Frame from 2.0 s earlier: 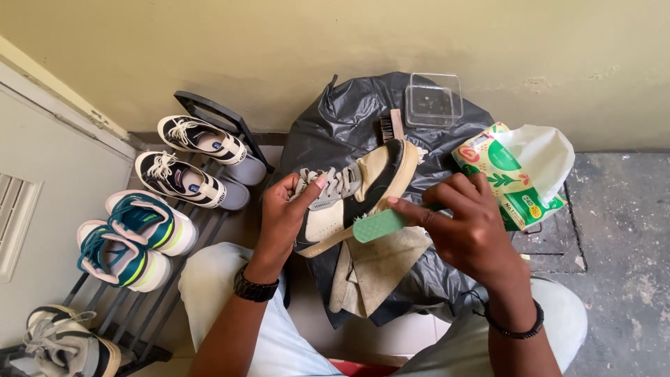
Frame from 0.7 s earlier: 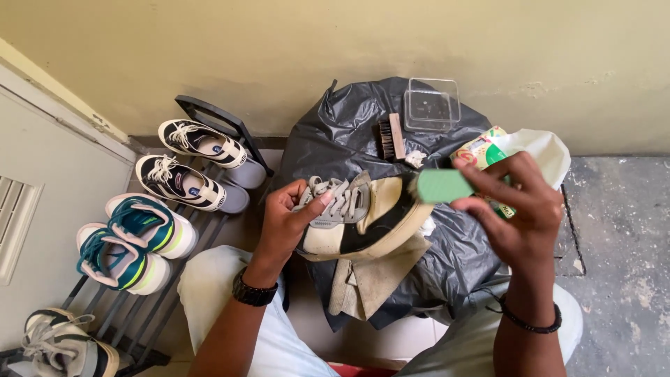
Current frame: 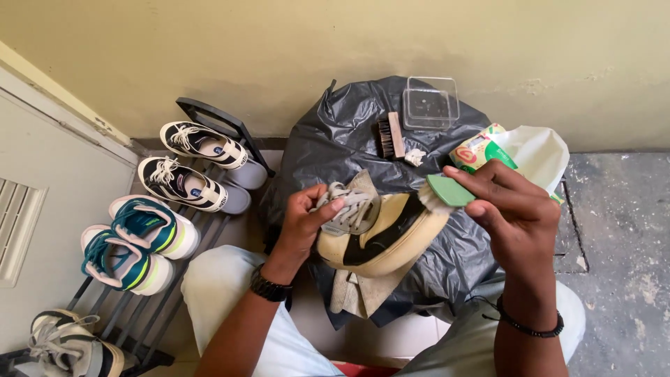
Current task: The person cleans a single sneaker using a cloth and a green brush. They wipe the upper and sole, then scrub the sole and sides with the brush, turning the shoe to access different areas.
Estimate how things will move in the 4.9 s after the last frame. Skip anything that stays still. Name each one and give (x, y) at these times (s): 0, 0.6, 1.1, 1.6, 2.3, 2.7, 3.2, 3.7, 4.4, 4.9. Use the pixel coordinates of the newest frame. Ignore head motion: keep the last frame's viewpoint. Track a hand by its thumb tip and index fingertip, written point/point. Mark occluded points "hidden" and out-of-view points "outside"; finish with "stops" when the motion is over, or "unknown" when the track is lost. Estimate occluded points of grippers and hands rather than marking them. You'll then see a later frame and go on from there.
cream, black and grey sneaker: (379, 230) (395, 233) (381, 248) (389, 268) (388, 271) (365, 254) (334, 241) (326, 233) stops
green scrubbing brush: (450, 192) (453, 202) (417, 233) (443, 247) (436, 251) (405, 250) (382, 244) (378, 249) (356, 252) (370, 245)
left hand: (342, 203)/(313, 213) (374, 200)/(357, 214) (355, 254)/(382, 199) (378, 264)/(403, 231) (373, 255)/(392, 235) (324, 217)/(356, 210) (276, 202)/(307, 196) (261, 192)/(290, 184) (269, 201)/(294, 182) (265, 197)/(289, 182)
right hand: (468, 202)/(458, 166) (455, 218)/(450, 181) (429, 244)/(423, 202) (458, 268)/(457, 223) (445, 267)/(443, 236) (411, 265)/(415, 241) (389, 261)/(395, 240) (386, 264)/(396, 244) (371, 261)/(377, 242) (380, 256)/(388, 236)

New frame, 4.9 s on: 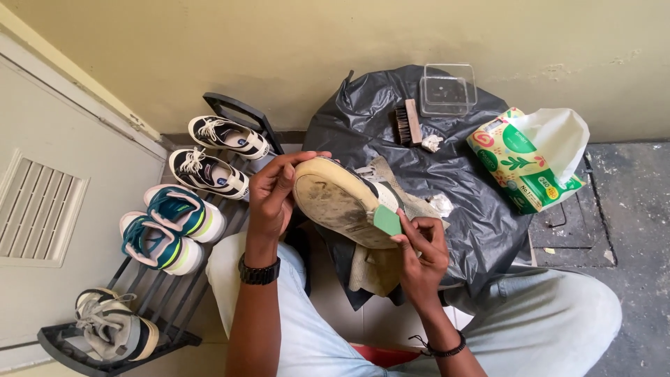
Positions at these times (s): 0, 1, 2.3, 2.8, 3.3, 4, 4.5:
green scrubbing brush: (387, 221) (410, 198) (385, 220) (368, 183) (377, 213) (372, 231) (332, 212)
right hand: (397, 232)/(404, 212) (390, 217)/(401, 197) (396, 236)/(404, 217) (367, 197)/(380, 173) (395, 225)/(407, 203) (397, 239)/(410, 219) (382, 216)/(393, 193)

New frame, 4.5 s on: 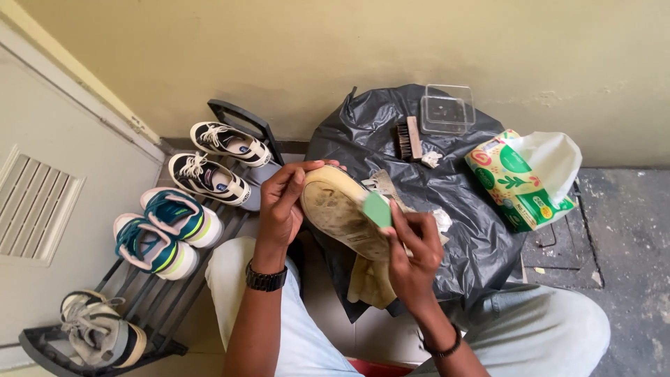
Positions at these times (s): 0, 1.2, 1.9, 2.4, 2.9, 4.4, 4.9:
cream, black and grey sneaker: (344, 212) (359, 211) (359, 214) (342, 213) (343, 211) (351, 211) (356, 213)
green scrubbing brush: (377, 210) (473, 204) (479, 207) stops
crumpled white tissue: (442, 220) (442, 220) (444, 199) (355, 180) (376, 206) (383, 229) hidden
left hand: (302, 169)/(322, 163) (332, 189)/(334, 161) (324, 185)/(340, 162) (315, 186)/(337, 160) (317, 187)/(336, 160) (323, 188)/(341, 160) (331, 193)/(338, 163)
right hand: (386, 226)/(398, 204) (470, 221)/(482, 209) (450, 208)/(452, 192) (365, 202)/(340, 185) (379, 220)/(367, 211) (388, 231)/(382, 227) (409, 253)/(400, 248)

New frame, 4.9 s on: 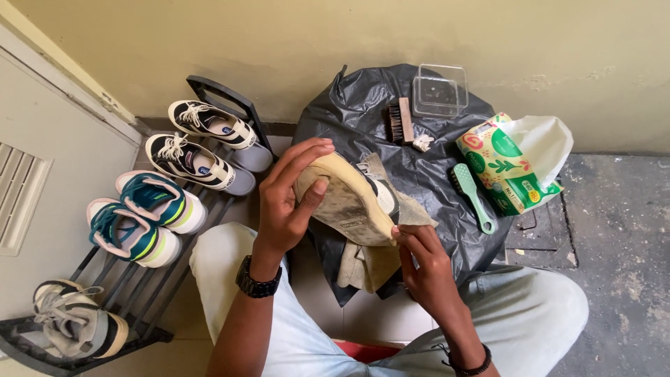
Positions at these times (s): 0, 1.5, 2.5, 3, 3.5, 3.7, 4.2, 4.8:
cream, black and grey sneaker: (349, 199) (344, 196) (349, 179) (383, 175) (387, 145) (385, 157) (392, 166) (404, 175)
crumpled white tissue: hidden hidden (444, 239) hidden hidden hidden (470, 205) (489, 171)
left hand: (322, 178)/(330, 146) (319, 173)/(323, 145) (317, 172)/(271, 154) (330, 160)/(305, 142) (300, 143)/(306, 121) (296, 136)/(322, 116) (313, 142)/(340, 128) (355, 160)/(363, 162)
right hand: (400, 240)/(391, 235) (389, 238)/(385, 223) (449, 242)/(445, 221) (464, 200)/(451, 204) (463, 192)/(476, 148) (446, 214)/(470, 165) (455, 223)/(467, 176) (448, 197)/(443, 169)

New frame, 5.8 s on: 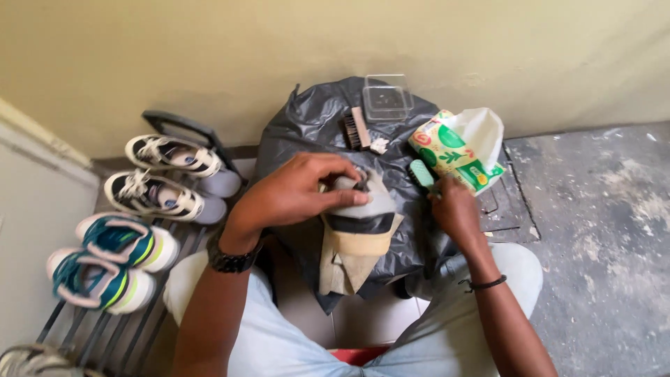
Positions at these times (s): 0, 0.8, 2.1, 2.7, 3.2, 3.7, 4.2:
cream, black and grey sneaker: (361, 215) (348, 210) (347, 198) (343, 199) (338, 199) (336, 193) (334, 190)
green scrubbing brush: (424, 177) (392, 88) (453, 199) (393, 216) (387, 219) (383, 202) (381, 207)
left hand: (365, 199)/(357, 186) (356, 202)/(354, 190) (351, 180)/(342, 176) (344, 181)/(336, 180) (344, 177)/(336, 174) (334, 174)/(328, 171) (331, 166)/(327, 165)
right hand: (428, 198)/(439, 187) (410, 101)/(407, 95) (461, 202)/(457, 200) (409, 212)/(424, 211) (403, 216)/(418, 216) (395, 200)/(406, 206) (395, 202)/(408, 204)

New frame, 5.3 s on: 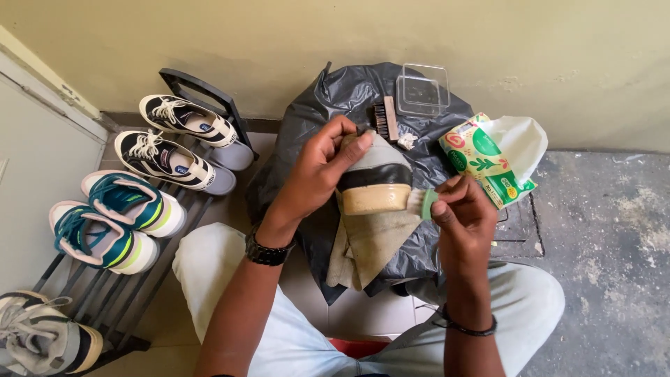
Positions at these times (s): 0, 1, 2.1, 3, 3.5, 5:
cream, black and grey sneaker: (374, 176) (406, 184) (395, 159) (377, 150) (377, 150) (381, 170)
green scrubbing brush: (426, 204) (449, 217) (416, 191) (387, 191) (398, 185) (424, 182)
left hand: (364, 137)/(360, 145) (407, 160)/(381, 172) (380, 139)/(357, 149) (355, 130)/(335, 144) (357, 130)/(338, 145) (367, 148)/(351, 158)
right hand: (436, 197)/(445, 203) (446, 218)/(481, 221) (431, 167)/(442, 182) (394, 176)/(398, 195) (405, 169)/(417, 177) (421, 183)/(446, 159)

